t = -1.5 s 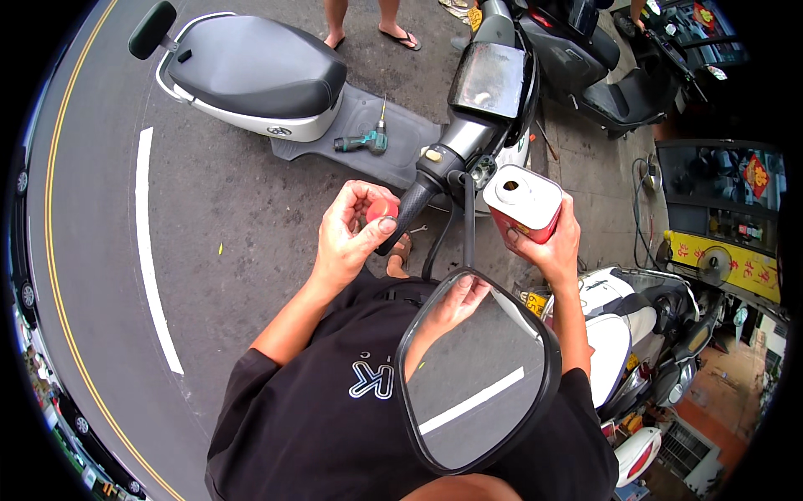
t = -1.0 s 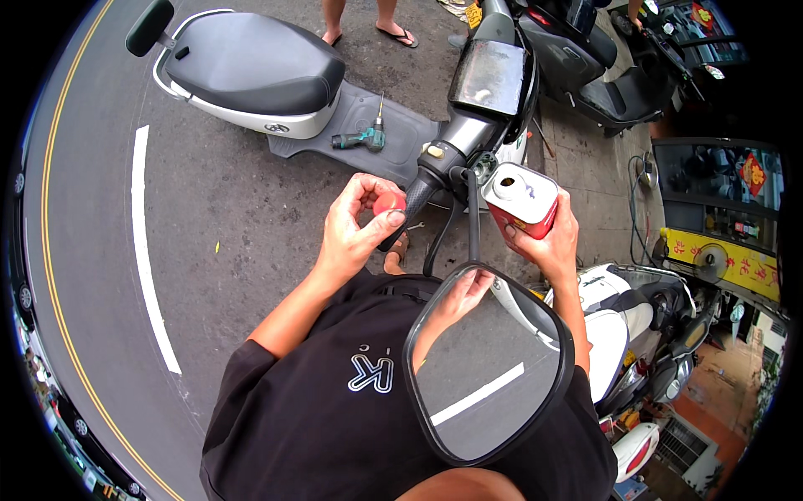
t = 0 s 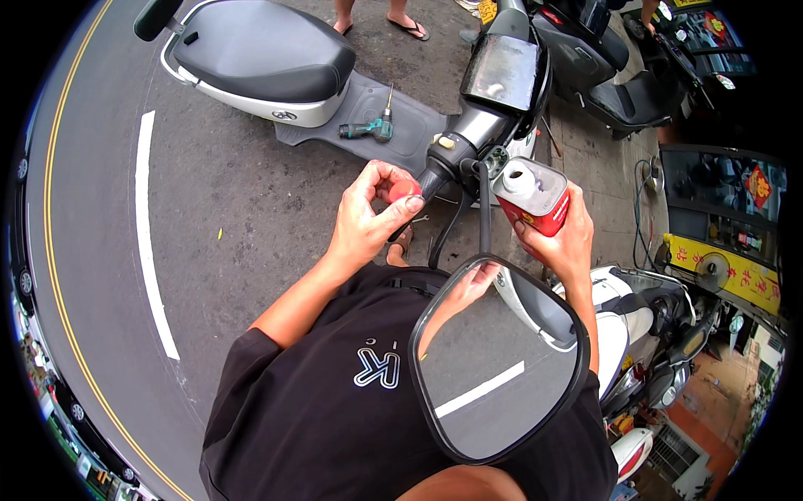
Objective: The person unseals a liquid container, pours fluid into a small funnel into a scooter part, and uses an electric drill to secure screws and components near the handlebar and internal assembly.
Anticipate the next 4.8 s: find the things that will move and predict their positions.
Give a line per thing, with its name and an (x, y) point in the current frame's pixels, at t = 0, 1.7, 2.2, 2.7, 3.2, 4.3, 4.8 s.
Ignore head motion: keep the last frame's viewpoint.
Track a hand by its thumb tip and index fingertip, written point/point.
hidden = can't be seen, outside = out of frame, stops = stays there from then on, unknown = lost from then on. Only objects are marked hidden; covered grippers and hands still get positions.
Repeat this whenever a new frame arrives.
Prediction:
left hand: (417, 201)/(405, 185) (422, 196)/(406, 186) (419, 199)/(406, 185) (419, 200)/(406, 184) (419, 200)/(406, 184) (419, 201)/(406, 187) (412, 226)/(397, 202)

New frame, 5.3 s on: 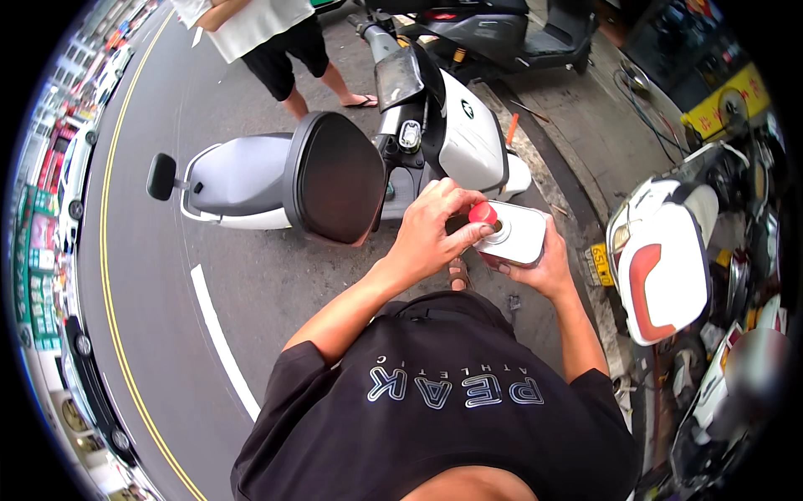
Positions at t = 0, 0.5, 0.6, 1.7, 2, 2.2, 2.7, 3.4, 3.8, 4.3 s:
red metal fluid can: (511, 235) (498, 348) (501, 357) (541, 399) (538, 398) (531, 395) (520, 390) (523, 385) (527, 354) (520, 361)
small red screw cap: (483, 215) hidden hidden (577, 407) (565, 401) (557, 398) (551, 394) (550, 389) (543, 360) (524, 367)
left hand: (486, 233)/(477, 200) (460, 345)/(487, 348) (476, 364)/(500, 356) (533, 399)/(546, 390) (526, 398)/(541, 389) (522, 392)/(532, 380) (511, 389)/(517, 377) (501, 384)/(527, 368) (506, 360)/(519, 351) (432, 364)/(425, 367)
right hand: (498, 266)/(522, 212) (473, 365)/(512, 325) (474, 372)/(515, 336) (517, 408)/(546, 386) (516, 406)/(543, 384) (510, 403)/(537, 381) (498, 399)/(526, 378) (500, 390)/(529, 374) (511, 362)/(531, 352) (504, 366)/(518, 368)

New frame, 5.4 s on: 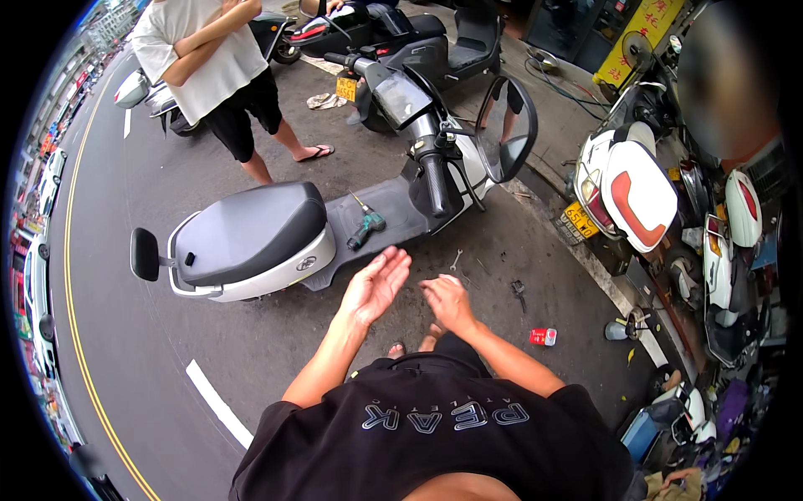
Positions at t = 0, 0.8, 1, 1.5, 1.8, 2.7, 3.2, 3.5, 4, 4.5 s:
scooter handlebar with dashboard and mirrors: (401, 98) (402, 102) (405, 122) stops
left hand: (376, 252)/(391, 249) (323, 77)/(320, 71) (349, 51)/(349, 46) (370, 49)/(376, 55) (367, 48)/(373, 55) (353, 57)/(360, 64) (346, 64)/(353, 71) stops
right hand: (429, 293)/(427, 280) (434, 209)/(485, 186) (425, 208)/(476, 188) (432, 213)/(478, 190) (434, 214)/(477, 189) (460, 202)/(499, 172) (477, 191)/(508, 162) (474, 191)/(506, 161) (473, 197)/(503, 163) (475, 192)/(509, 157)

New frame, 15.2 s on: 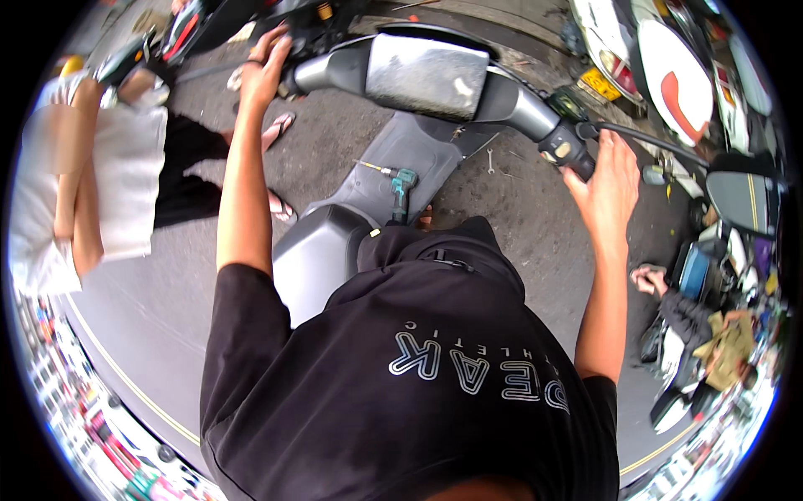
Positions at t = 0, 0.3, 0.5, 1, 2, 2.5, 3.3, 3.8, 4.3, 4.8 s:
small black reservoir cover: hidden hidden (276, 367) (276, 367) (339, 265) (444, 208) (600, 182) (604, 79) (595, 79) (586, 78)
left hand: (288, 42)/(285, 28) (270, 94)/(266, 89) (381, 189)/(386, 187) (312, 342)/(311, 334) (341, 277)/(338, 270) (437, 229)/(425, 207) (388, 10)/(391, 2) (594, 58)/(591, 54) (573, 66)/(575, 61) (567, 66)/(567, 61)
right hand: (572, 168)/(604, 126) (593, 177)/(609, 153) (576, 226)/(578, 217) (467, 273)/(461, 271) (386, 274)/(384, 258) (451, 215)/(445, 202) (602, 192)/(604, 187) (611, 83)/(596, 83) (609, 70)/(587, 77) (598, 97)/(592, 81)

